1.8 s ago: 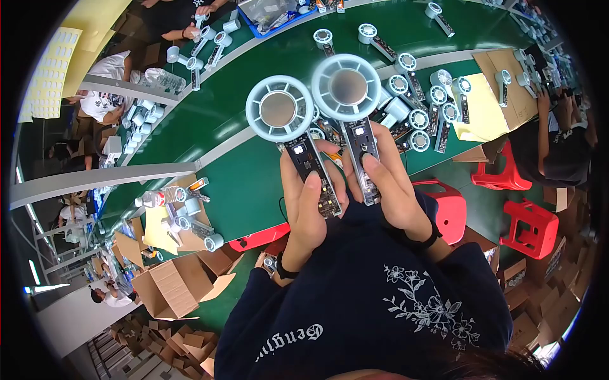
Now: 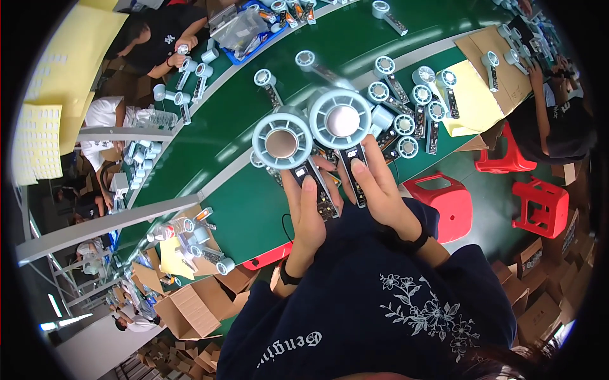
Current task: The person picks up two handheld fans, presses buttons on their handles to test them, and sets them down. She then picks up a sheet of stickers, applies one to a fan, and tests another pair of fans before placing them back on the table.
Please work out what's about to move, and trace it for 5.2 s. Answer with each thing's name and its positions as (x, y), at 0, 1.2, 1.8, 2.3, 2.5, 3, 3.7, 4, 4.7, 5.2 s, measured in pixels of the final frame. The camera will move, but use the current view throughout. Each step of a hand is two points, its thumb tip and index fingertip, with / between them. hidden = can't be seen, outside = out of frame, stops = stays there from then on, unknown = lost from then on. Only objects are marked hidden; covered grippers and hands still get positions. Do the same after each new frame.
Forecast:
light blue handheld fan: (293, 163) (378, 70) (348, 100) stops
light blue handheld fan: (347, 142) (472, 90) stops
light blue handheld fan: (269, 87) (269, 87) (240, 106) (242, 105) (230, 121) (205, 169) (188, 187) (189, 195) (234, 98) (241, 85)
light blue handheld fan: (316, 67) (316, 67) (275, 76) (278, 80) (271, 105) (253, 148) (230, 168) (227, 180) (243, 79) (269, 71)
left hand: (306, 176)/(305, 148) (380, 88)/(369, 78) (251, 128)/(247, 132) (249, 136)/(260, 132) (254, 153)/(265, 145) (244, 184)/(251, 166) (228, 194)/(237, 174) (221, 207)/(224, 184) (271, 118)/(274, 116) (292, 119)/(294, 113)
right hand: (353, 162)/(341, 144) (464, 49)/(465, 44) (292, 106)/(300, 94) (296, 92)/(286, 91) (296, 126)/(283, 115) (296, 165)/(282, 146) (277, 178)/(264, 153) (259, 194)/(248, 171) (290, 97)/(303, 92) (325, 101)/(338, 95)

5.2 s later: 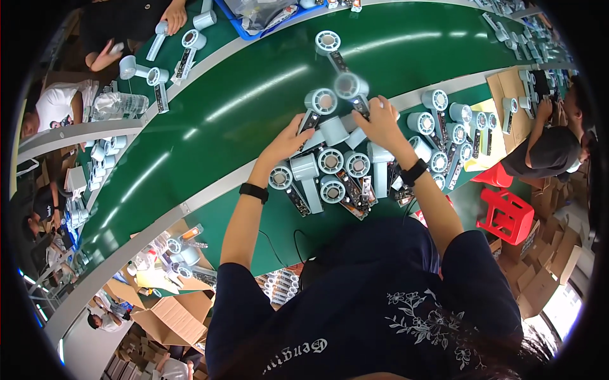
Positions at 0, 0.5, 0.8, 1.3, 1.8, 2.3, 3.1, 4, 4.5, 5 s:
light blue handheld fan: (315, 112) (283, 111) (290, 185) (334, 285) (362, 290) (352, 299) (346, 288) (355, 278) (459, 214) (518, 165)
light blue handheld fan: (357, 97) (382, 116) (395, 232) (420, 338) (448, 354) (442, 358) (447, 345) (459, 333) (539, 258) (567, 192)
left hand: (313, 129)/(312, 119) (289, 130)/(291, 117) (297, 212)/(306, 170) (343, 308)/(338, 256) (363, 311)/(362, 267) (357, 315)/(353, 266) (355, 290)/(347, 253) (354, 284)/(355, 240) (448, 225)/(447, 192) (510, 174)/(501, 154)
right hand: (355, 114)/(370, 109) (375, 132)/(376, 128) (388, 213)/(369, 185) (409, 285)/(392, 251) (423, 293)/(413, 259) (414, 292)/(399, 256) (404, 275)/(392, 254) (403, 266)/(393, 243) (477, 222)/(468, 202) (518, 179)/(510, 164)

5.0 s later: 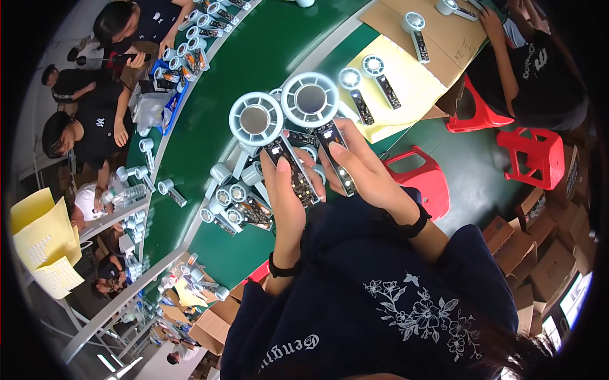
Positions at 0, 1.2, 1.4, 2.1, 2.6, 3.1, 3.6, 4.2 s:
light blue handheld fan: (271, 143) (367, 50) stops
light blue handheld fan: (323, 128) (373, 47) (387, 47) stops
light blue handheld fan: (171, 192) (171, 192) (171, 192) (177, 187) (248, 160) (349, 62) (301, 73) (294, 77)
light blue handheld fan: (417, 33) (417, 33) (417, 33) (417, 33) (416, 29) (392, 28) (335, 41) (331, 48)
left hand: (279, 158)/(284, 134) (332, 129)/(346, 122) (199, 173)/(198, 169) (183, 182)/(186, 180) (253, 170)/(255, 164) (356, 89)/(360, 85) (321, 97)/(314, 90) (318, 101)/(322, 94)
right hand: (332, 145)/(319, 131) (394, 77)/(396, 68) (420, 74)/(413, 69) (495, 67)/(484, 70) (415, 51)/(420, 46) (410, 49)/(391, 53) (359, 61)/(344, 62) (360, 70)/(339, 68)

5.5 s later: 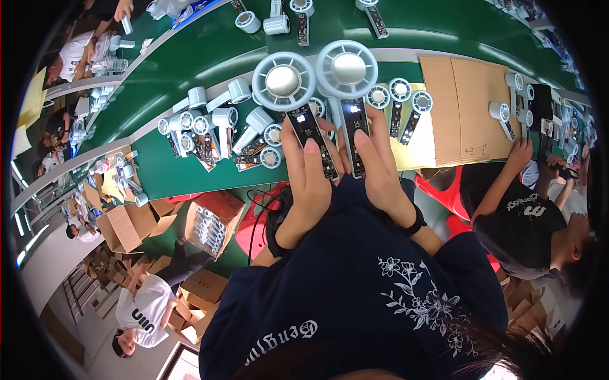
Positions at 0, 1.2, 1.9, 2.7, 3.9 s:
light blue handheld fan: (298, 111) (308, 113) (306, 113) (306, 110) (200, 173)
light blue handheld fan: (352, 101) (368, 101) (364, 102) (370, 96) (230, 126)
left hand: (307, 137)/(321, 123) (311, 130)/(324, 119) (311, 137)/(332, 127) (307, 133)/(325, 121) (208, 188)/(206, 169)
right hand: (364, 129)/(350, 107) (374, 122)/(356, 106) (371, 132)/(358, 105) (373, 125)/(359, 102) (260, 142)/(254, 133)

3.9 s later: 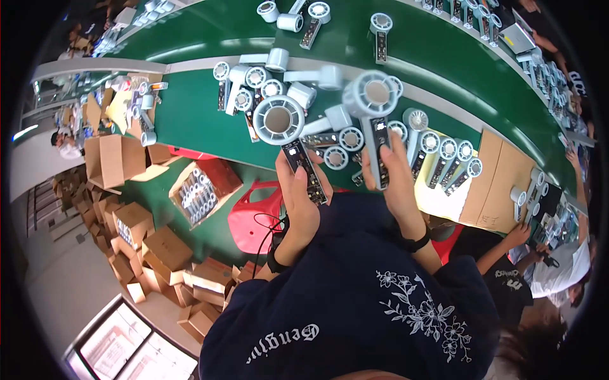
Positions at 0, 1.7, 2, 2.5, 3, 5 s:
light blue handheld fan: (291, 145) (214, 58) (283, 46) (306, 62) (308, 57) hidden
light blue handheld fan: (375, 120) (197, 101) stops
light blue handheld fan: (263, 11) (263, 11) (237, 17) (239, 31) (235, 41) (173, 112)
left hand: (297, 167)/(296, 143) (191, 71)/(215, 57) (228, 2)/outside (233, 18)/(233, 11) (227, 25)/(228, 20) (176, 91)/(171, 87)
right hand: (386, 149)/(373, 136) (206, 77)/(215, 61) (279, 60)/(280, 54) (298, 72)/(293, 66) (305, 62)/(298, 61) (449, 116)/(453, 111)

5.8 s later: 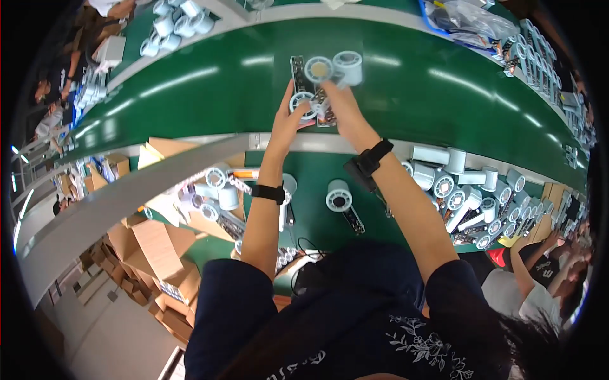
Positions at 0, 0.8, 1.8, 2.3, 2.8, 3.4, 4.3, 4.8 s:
light blue handheld fan: (344, 204) (344, 204) (344, 204) (344, 204) (344, 204) (346, 198) (349, 190) (343, 189)
light blue handheld fan: (301, 93) (266, 209) (312, 236) stops
light blue handheld fan: (322, 85) (297, 175) (310, 191) stops
light blue handheld fan: (346, 74) hidden (275, 201) stops
left hand: (310, 102)/(295, 82) (289, 218)/(254, 212) unknown
right hand: (325, 83)/(323, 84) (291, 199)/(290, 189) unknown

